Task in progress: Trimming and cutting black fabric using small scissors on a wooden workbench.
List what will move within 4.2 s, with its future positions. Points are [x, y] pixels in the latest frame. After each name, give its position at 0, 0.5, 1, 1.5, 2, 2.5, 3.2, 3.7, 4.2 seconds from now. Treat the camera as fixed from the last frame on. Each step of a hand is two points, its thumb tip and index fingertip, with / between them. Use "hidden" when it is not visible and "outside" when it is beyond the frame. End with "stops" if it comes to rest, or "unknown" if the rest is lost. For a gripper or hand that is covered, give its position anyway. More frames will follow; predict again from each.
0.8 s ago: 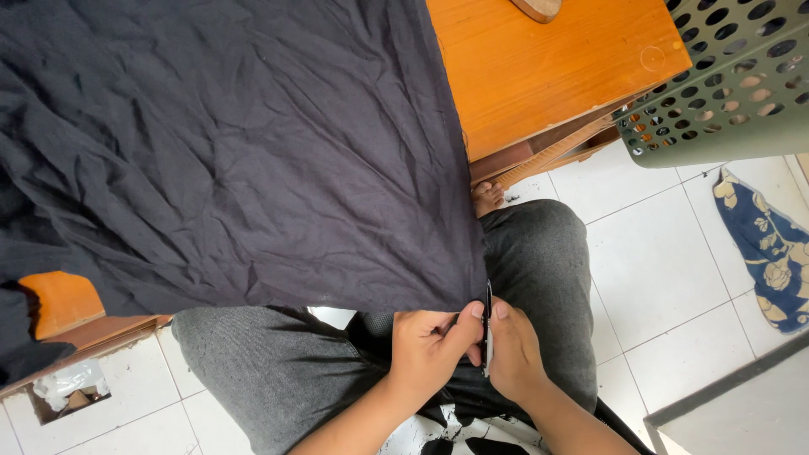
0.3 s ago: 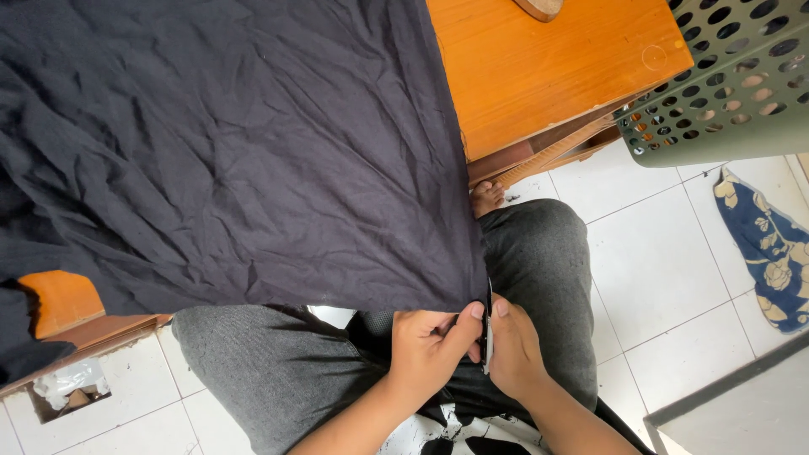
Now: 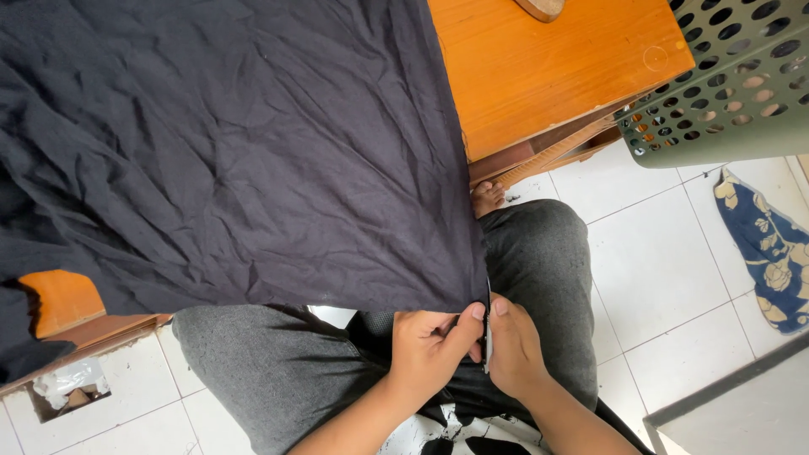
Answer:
small metal scissors: [488, 326] [490, 325] [490, 323] [489, 318] [490, 314] [494, 311] [494, 309] [493, 308] [503, 288]
left hand: [478, 308]/[471, 351] [477, 306]/[472, 351] [478, 307]/[473, 352] [477, 307]/[474, 351] [478, 308]/[477, 349] [478, 309]/[483, 347] [479, 308]/[487, 342] [478, 308]/[489, 339] [472, 307]/[428, 346]
right hand: [494, 300]/[469, 342] [497, 301]/[470, 342] [497, 298]/[475, 345] [495, 295]/[472, 335] [499, 288]/[477, 334] [498, 282]/[482, 331] [492, 281]/[486, 333] [496, 280]/[486, 328] [475, 293]/[488, 309]

